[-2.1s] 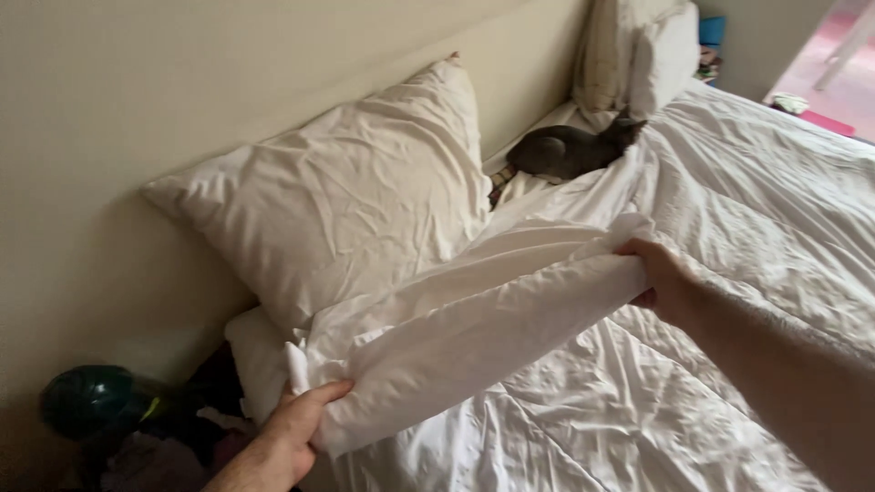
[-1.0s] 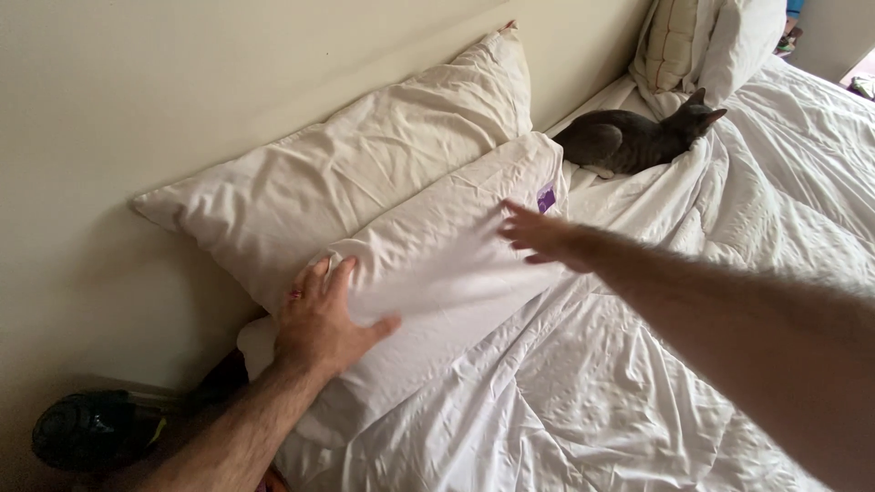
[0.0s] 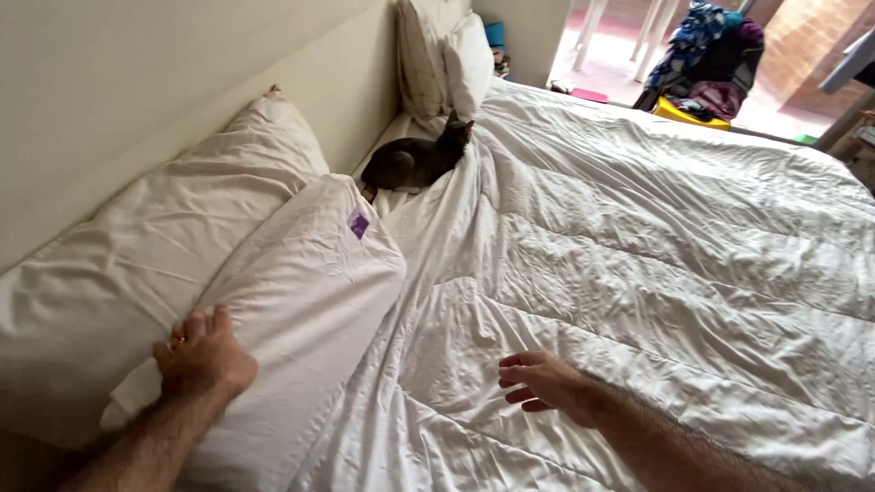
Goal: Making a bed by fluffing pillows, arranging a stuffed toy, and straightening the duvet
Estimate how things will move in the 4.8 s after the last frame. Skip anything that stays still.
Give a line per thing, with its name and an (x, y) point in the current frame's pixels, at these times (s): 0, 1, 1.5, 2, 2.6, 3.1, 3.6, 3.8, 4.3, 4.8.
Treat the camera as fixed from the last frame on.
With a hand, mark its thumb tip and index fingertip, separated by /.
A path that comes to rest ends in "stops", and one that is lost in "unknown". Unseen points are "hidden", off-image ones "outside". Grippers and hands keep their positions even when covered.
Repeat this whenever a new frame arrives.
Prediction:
white pillow with purple tag: (294, 328) (297, 280) stops
left hand: (236, 357)/(226, 308) outside outside outside unknown
right hand: (502, 371)/(498, 371) outside outside outside outside outside outside unknown

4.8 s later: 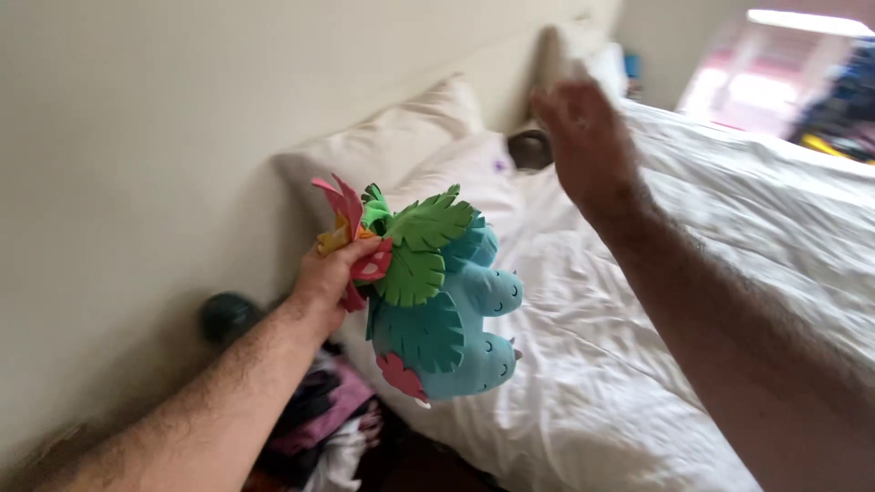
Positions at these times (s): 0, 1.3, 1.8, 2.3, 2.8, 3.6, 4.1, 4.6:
teal plush toy with pink flower: (427, 294) (650, 310) (629, 269) (681, 222) (694, 186) (624, 239) (603, 234) (554, 168)
left hand: (386, 238)/(364, 238) (695, 214)/(684, 202) (688, 169)/(673, 158) (661, 84)/(637, 73) (676, 83)/(708, 116) (635, 140)/(617, 171) (556, 194)/(541, 202) (535, 195)/(534, 196)
right hand: (543, 103)/(555, 96) (765, 172)/(756, 177) (656, 184)/(683, 170) (736, 142)/(750, 136) (745, 98)/(772, 102) (691, 141)/(690, 170) (632, 150)/(638, 155) (610, 102)/(616, 111)

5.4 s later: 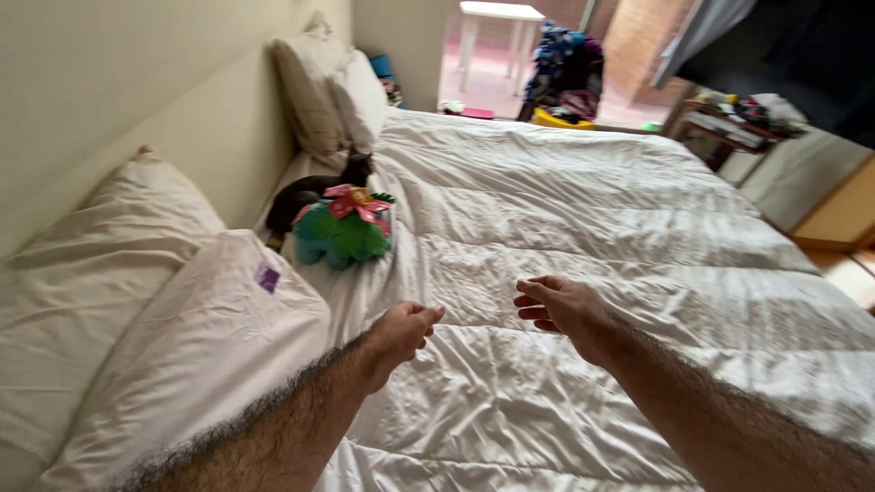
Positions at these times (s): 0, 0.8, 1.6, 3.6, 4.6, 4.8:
left hand: (443, 312)/(434, 321) outside outside unknown
right hand: (519, 281)/(519, 286) outside outside outside outside outside

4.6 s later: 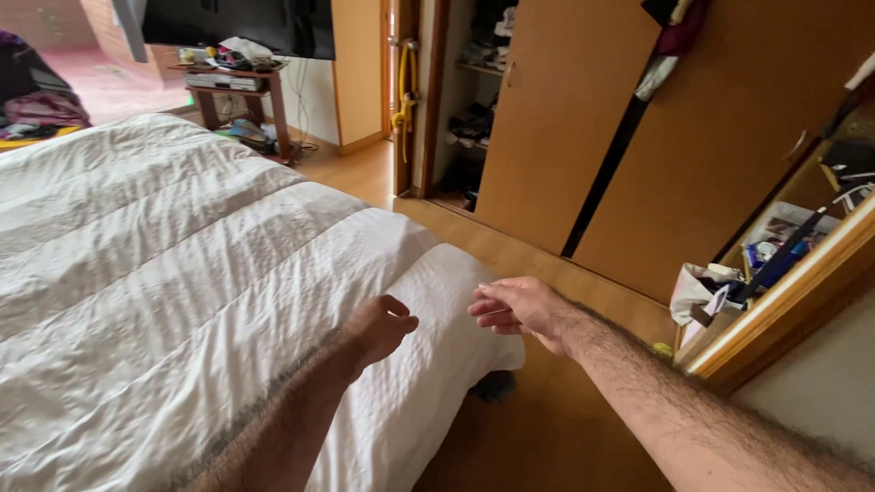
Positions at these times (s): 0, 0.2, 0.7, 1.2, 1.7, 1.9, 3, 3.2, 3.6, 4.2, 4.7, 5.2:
white quilted duvet: (164, 280) (164, 280) (164, 280) (164, 280) (164, 280) (164, 280) (335, 283) outside stops
left hand: (417, 324)/(403, 314) (448, 307)/(428, 294) (480, 236)/(462, 227) (449, 222)/(442, 224) (455, 244)/(454, 249) (474, 256)/(475, 262) (494, 308)/(500, 315) (503, 285)/(512, 280) (466, 162)/(455, 168) (426, 97)/(407, 99) (349, 70)/(330, 72) (284, 59)/(264, 60)
right hand: (480, 285)/(474, 296) (511, 267)/(505, 274) (543, 204)/(538, 210) (507, 162)/(503, 169) (477, 186)/(477, 191) (482, 196)/(485, 200) (497, 251)/(506, 253) (492, 227)/(494, 230) (466, 129)/(466, 140) (435, 66)/(430, 76) (361, 41)/(355, 49) (292, 34)/(286, 40)

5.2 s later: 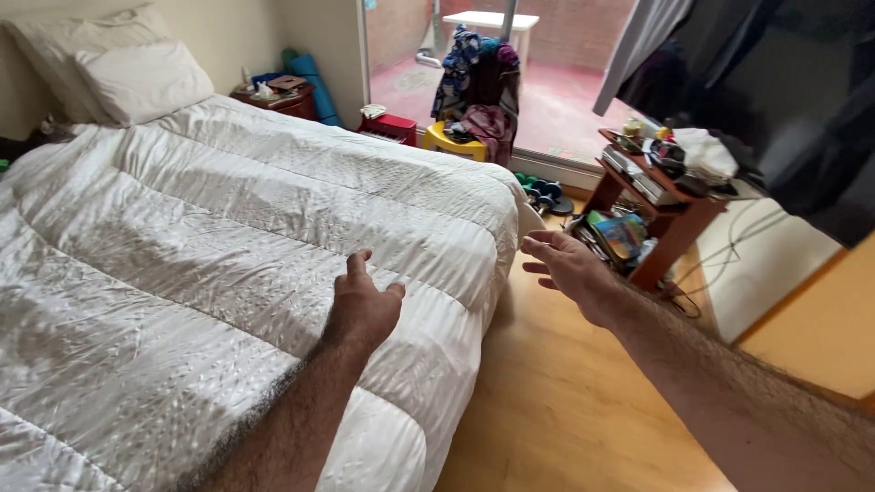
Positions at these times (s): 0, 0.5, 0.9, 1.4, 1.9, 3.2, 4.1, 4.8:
white quilted duvet: (205, 273) (205, 273) (205, 273) (205, 273) (205, 273) (205, 273) (464, 143) (507, 32)
left hand: (399, 285)/(370, 257) (479, 172)/(453, 156) (526, 143)/(507, 129) (521, 129)/(506, 122) (501, 125)/(489, 123) (490, 188)/(494, 204) (518, 192)/(526, 194) (491, 89)/(488, 96)
right hand: (524, 239)/(532, 234) (550, 137)/(550, 139) (578, 121)/(576, 123) (578, 87)/(576, 93) (537, 82)/(532, 88) (491, 137)/(493, 140) (497, 156)/(499, 158) (497, 75)/(494, 84)

